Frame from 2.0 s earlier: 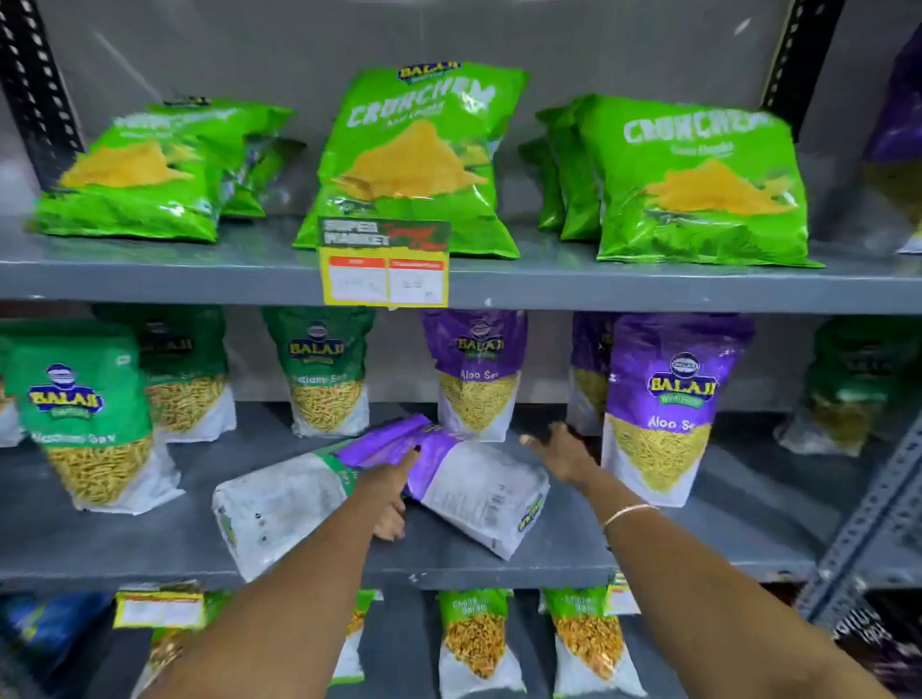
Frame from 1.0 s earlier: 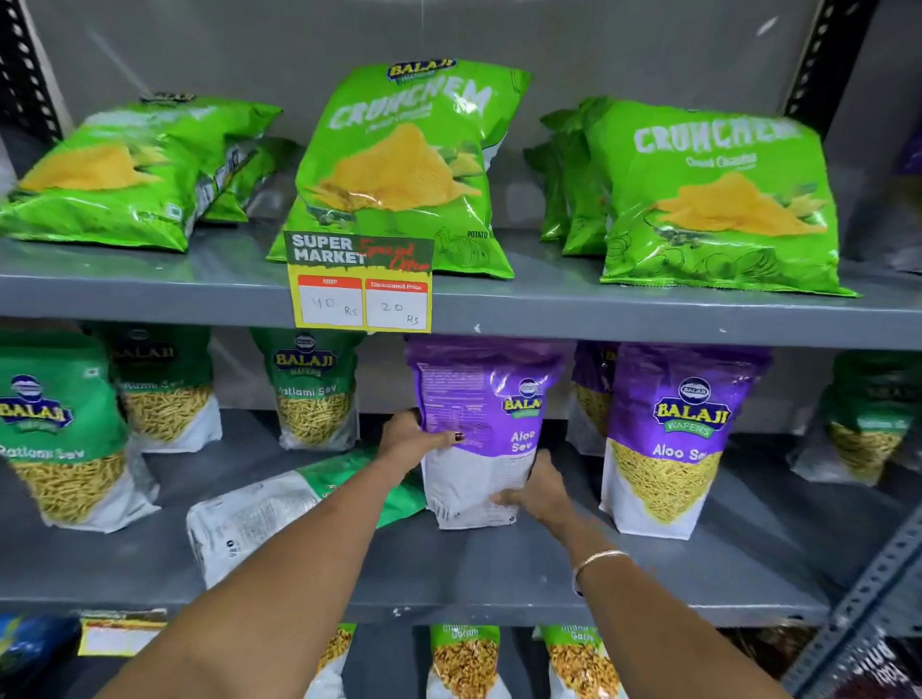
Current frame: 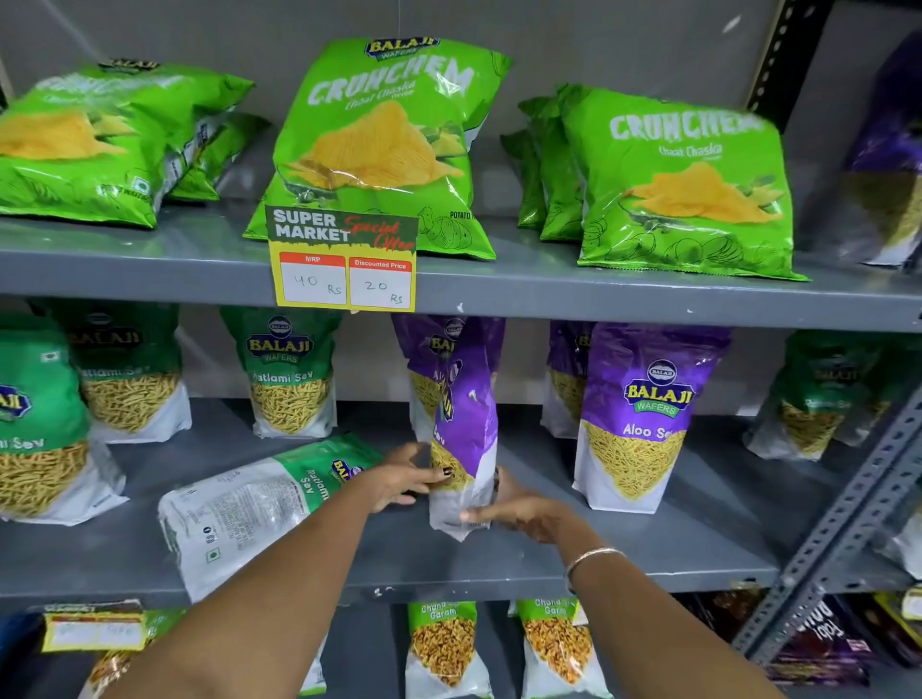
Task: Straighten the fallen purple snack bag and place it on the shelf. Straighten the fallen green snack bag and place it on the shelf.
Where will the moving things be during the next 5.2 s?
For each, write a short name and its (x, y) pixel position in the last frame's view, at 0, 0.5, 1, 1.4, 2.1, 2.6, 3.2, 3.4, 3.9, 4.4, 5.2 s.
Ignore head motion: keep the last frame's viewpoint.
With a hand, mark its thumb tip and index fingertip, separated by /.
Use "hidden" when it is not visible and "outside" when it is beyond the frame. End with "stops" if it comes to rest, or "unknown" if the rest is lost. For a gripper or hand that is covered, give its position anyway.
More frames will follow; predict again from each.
green Ratlami Sev bag: (262, 507) (262, 507) (262, 507) (294, 503) (258, 493) (264, 416) (250, 421) (260, 432) (264, 432) (273, 413) (266, 411)
left hand: (446, 477)/(432, 450) (451, 474)/(434, 451) (447, 475)/(429, 447) (318, 464)/(296, 441) (210, 501)/(188, 502) (232, 484)/(226, 447) (220, 512)/(228, 470) (206, 505)/(210, 488) (240, 482)/(231, 445) (251, 474)/(218, 448) outside
right hand: (462, 523)/(479, 478) (497, 497)/(502, 460) (492, 488)/(483, 448) (491, 516)/(497, 517) (308, 462)/(317, 462) (291, 416)/(310, 400) (288, 453)/(289, 468) (268, 506)/(295, 480) (243, 508)/(296, 464) (276, 480)/(304, 438) (14, 494)/(95, 459)

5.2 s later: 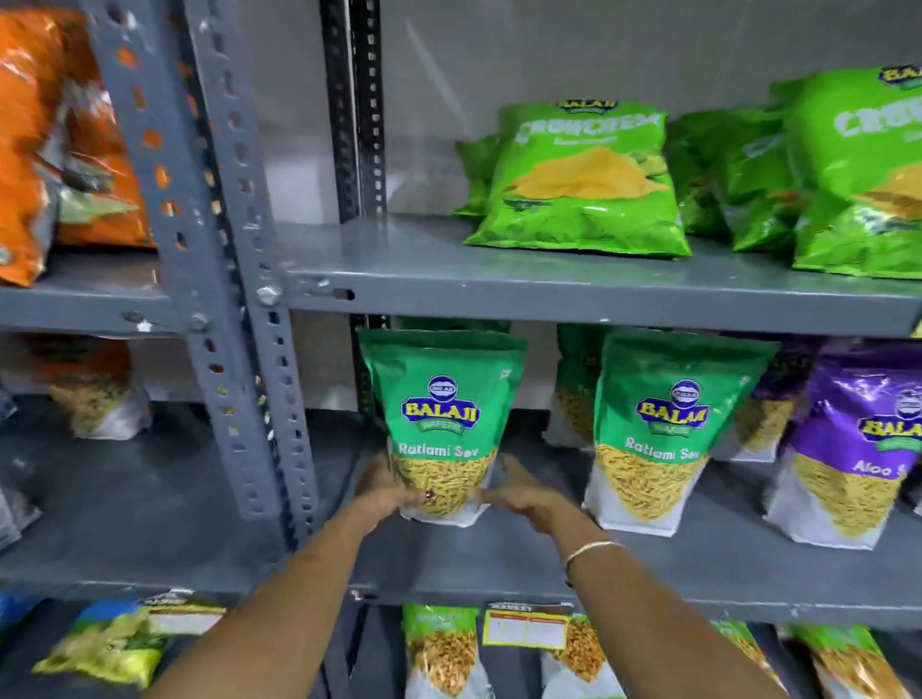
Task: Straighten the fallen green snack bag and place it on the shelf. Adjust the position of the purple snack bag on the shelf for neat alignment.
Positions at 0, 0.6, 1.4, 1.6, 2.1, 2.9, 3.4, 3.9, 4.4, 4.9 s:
purple Aloo Sev bag: (857, 447) (857, 447) (857, 447) (857, 447) (857, 447) (857, 447) (857, 447) (857, 451) (869, 479) outside
green Ratlami Sev bag: (666, 429) (666, 429) (666, 429) (666, 429) (673, 439) (681, 475) (660, 477) stops
green Ratlami Sev bag: (441, 425) (445, 461) (435, 479) stops
left hand: (421, 501)/(403, 469) (424, 545)/(396, 504) (479, 605)/(456, 633) (585, 546)/(552, 526) (636, 514)/(609, 494) (656, 573)/(609, 546) (819, 554)/(766, 542) (884, 530)/(822, 498) (907, 568)/(837, 534) outside
right hand: (462, 498)/(483, 467) (460, 535)/(487, 499) (581, 529)/(623, 507) (661, 506)/(713, 490) (680, 519)/(679, 486) (705, 557)/(701, 518) (861, 549)/(866, 528) (886, 539)/(852, 501) outside/(896, 535) outside

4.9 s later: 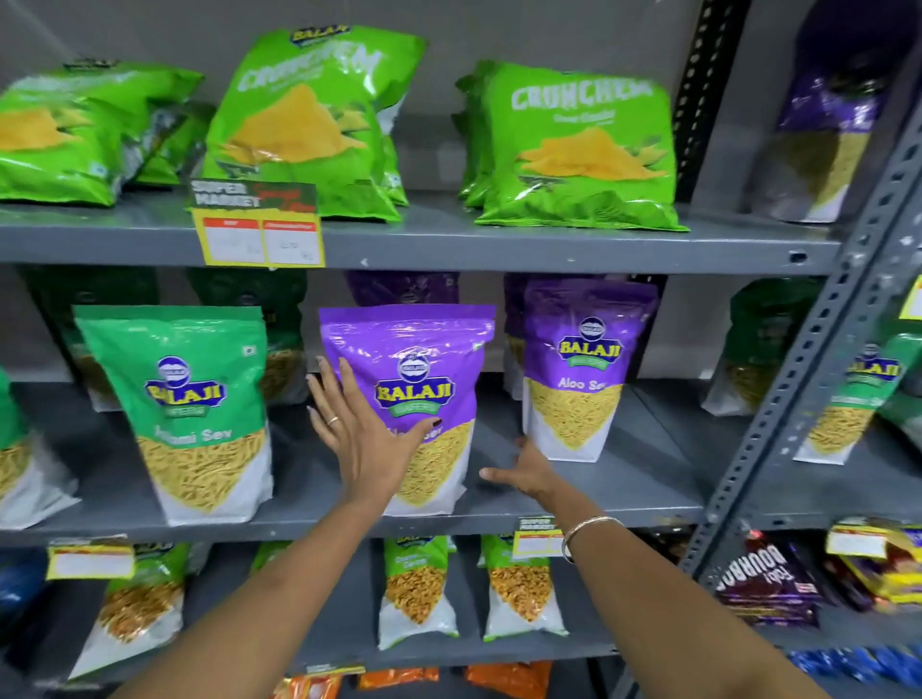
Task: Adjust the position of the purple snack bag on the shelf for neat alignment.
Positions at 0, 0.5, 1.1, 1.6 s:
purple Aloo Sev bag: (582, 369) (570, 370) (594, 402) (603, 410)
left hand: (448, 422)/(356, 361) (564, 425)/(521, 398) (580, 471)/(562, 469) (587, 474)/(564, 470)
right hand: (483, 474)/(520, 446) (585, 424)/(613, 407) (614, 468)/(619, 439) (624, 472)/(626, 446)

